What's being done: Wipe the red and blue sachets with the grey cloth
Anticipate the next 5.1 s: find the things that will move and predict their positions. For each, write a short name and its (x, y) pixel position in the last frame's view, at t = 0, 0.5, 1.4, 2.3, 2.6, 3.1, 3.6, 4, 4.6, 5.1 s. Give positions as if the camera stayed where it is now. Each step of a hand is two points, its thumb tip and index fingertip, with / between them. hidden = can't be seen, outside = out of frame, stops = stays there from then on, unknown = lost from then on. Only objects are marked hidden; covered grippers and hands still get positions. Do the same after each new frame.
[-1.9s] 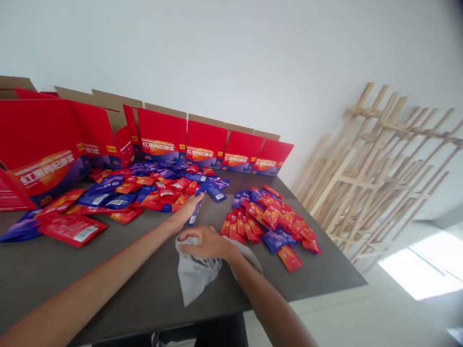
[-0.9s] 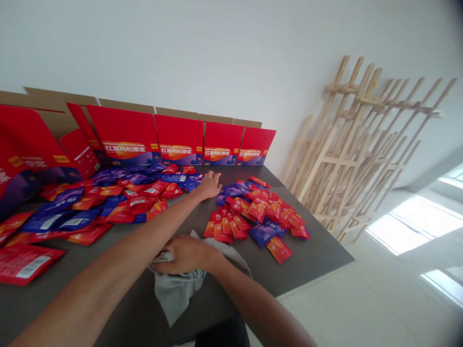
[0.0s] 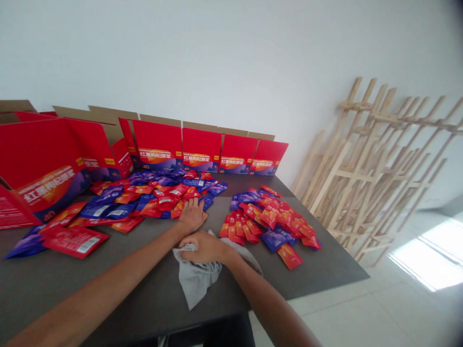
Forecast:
grey cloth: (198, 276) (199, 277) (200, 244) (197, 246) (204, 239) (196, 253) (196, 254) (206, 241) (204, 245) (198, 252)
blue sachet: (207, 202) (207, 215) (205, 208) (199, 209) (199, 217) (193, 212) (191, 214) (199, 222) (194, 229) (185, 219)
left hand: (204, 212)/(203, 203) (202, 222)/(205, 218) (196, 223)/(203, 225) (192, 220)/(200, 210) (194, 224)/(203, 213) (187, 216)/(197, 209) (188, 216)/(196, 209) (196, 224)/(204, 214) (196, 221)/(203, 213) (191, 215)/(191, 210)
right hand: (179, 257)/(178, 254) (180, 258)/(178, 257) (203, 217)/(203, 216) (201, 222)/(203, 216) (209, 217)/(210, 213) (194, 228)/(195, 227) (194, 230)/(196, 228) (211, 216)/(210, 212) (206, 223)/(203, 219) (198, 233)/(192, 229)

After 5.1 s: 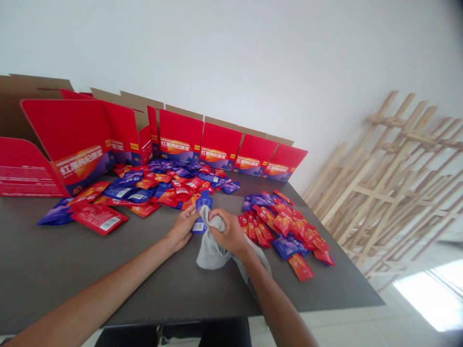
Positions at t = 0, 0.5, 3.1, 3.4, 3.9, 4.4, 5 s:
grey cloth: (212, 247) (214, 239) hidden (206, 255) (207, 254) (209, 245) (215, 239)
blue sachet: (202, 212) (208, 225) (298, 221) (291, 222) stops
red sachet: hidden hidden hidden hidden (176, 189) (177, 194) (208, 219)
left hand: (207, 209)/(206, 204) (211, 216)/(218, 208) (298, 229)/(297, 221) (226, 198)/(227, 184) (191, 203)/(185, 195) (186, 205)/(187, 189) (204, 225)/(211, 208)
right hand: (213, 228)/(208, 223) (220, 217)/(218, 211) unknown

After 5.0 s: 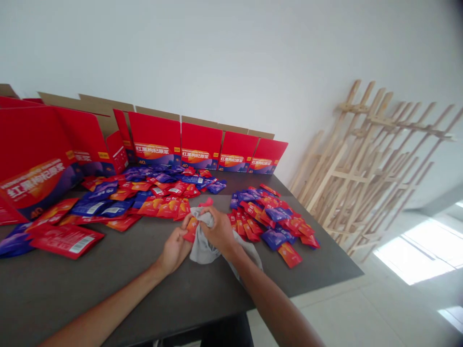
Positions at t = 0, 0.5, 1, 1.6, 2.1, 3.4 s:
grey cloth: (204, 243) (208, 238) (204, 243) (199, 252) stops
red sachet: (194, 224) (194, 228) (191, 228) (193, 220) (182, 226) (188, 233)
left hand: (190, 230)/(196, 212) (191, 234)/(200, 214) (195, 223)/(199, 215) (193, 222)/(196, 218) (185, 215)/(193, 212) (190, 217)/(204, 213)
right hand: (203, 223)/(200, 216) (209, 217)/(207, 211) (203, 221)/(200, 216) (196, 232)/(191, 225) (197, 233)/(192, 227) (197, 233)/(189, 228)

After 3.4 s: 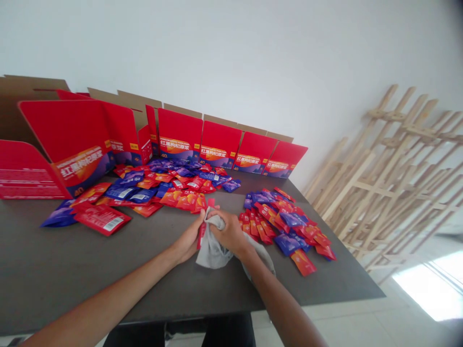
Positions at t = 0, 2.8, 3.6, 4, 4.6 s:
grey cloth: (213, 248) (209, 268) (211, 266) (210, 245) (210, 259)
red sachet: (186, 200) (186, 200) (188, 208) (194, 209) (205, 212)
left hand: (207, 210)/(219, 208) (234, 197)/(235, 192) (195, 217)/(190, 204) unknown
right hand: (212, 226)/(205, 221) (200, 251)/(192, 246) (201, 249)/(192, 245) (209, 229)/(202, 221) (205, 236)/(198, 232)

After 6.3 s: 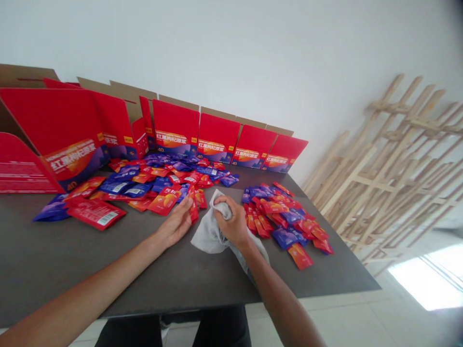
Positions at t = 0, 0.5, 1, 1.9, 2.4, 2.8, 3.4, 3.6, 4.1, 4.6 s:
grey cloth: (209, 232) (207, 238) (204, 249) (205, 251) (206, 260) (206, 264) (204, 263) (206, 261) (206, 260) (206, 241)
red sachet: (192, 209) (200, 216) (198, 209) (199, 207) (216, 190) (272, 192) (267, 196) (267, 196) (267, 196) hidden
left hand: (194, 200)/(194, 196) (204, 208)/(212, 205) (200, 206)/(210, 205) (199, 208)/(206, 205) (218, 181)/(219, 184) (272, 191)/(269, 186) (263, 194)/(267, 192) (247, 192)/(252, 191) (210, 203)/(201, 190) (197, 201)/(204, 199)
right hand: (217, 213)/(213, 207) (210, 216)/(206, 210) (201, 227)/(196, 221) (199, 231)/(193, 226) (195, 247)/(188, 243) (197, 247)/(185, 236) (195, 245)/(189, 234) (196, 246)/(186, 243) (197, 243)/(189, 240) (206, 220)/(201, 213)

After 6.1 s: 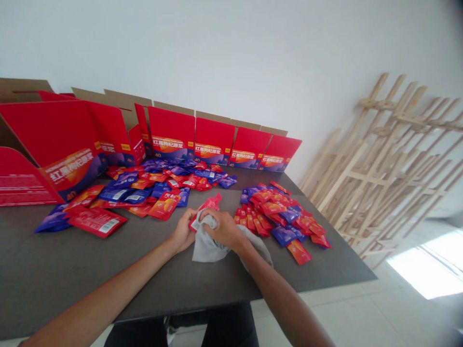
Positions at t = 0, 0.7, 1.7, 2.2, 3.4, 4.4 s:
grey cloth: (208, 245) (211, 239) (212, 232) (216, 237) (215, 257) (215, 258)
red sachet: (205, 212) (204, 215) (203, 210) (198, 217) (196, 221) (197, 223)
left hand: (200, 213)/(202, 214) (201, 213)/(205, 213) (202, 207)/(208, 202) (197, 203)/(202, 196) stops
right hand: (205, 226)/(199, 219) (211, 217)/(207, 212) (218, 209)/(216, 206) (211, 220)/(206, 214) (202, 239)/(195, 237) (202, 238)/(195, 236)

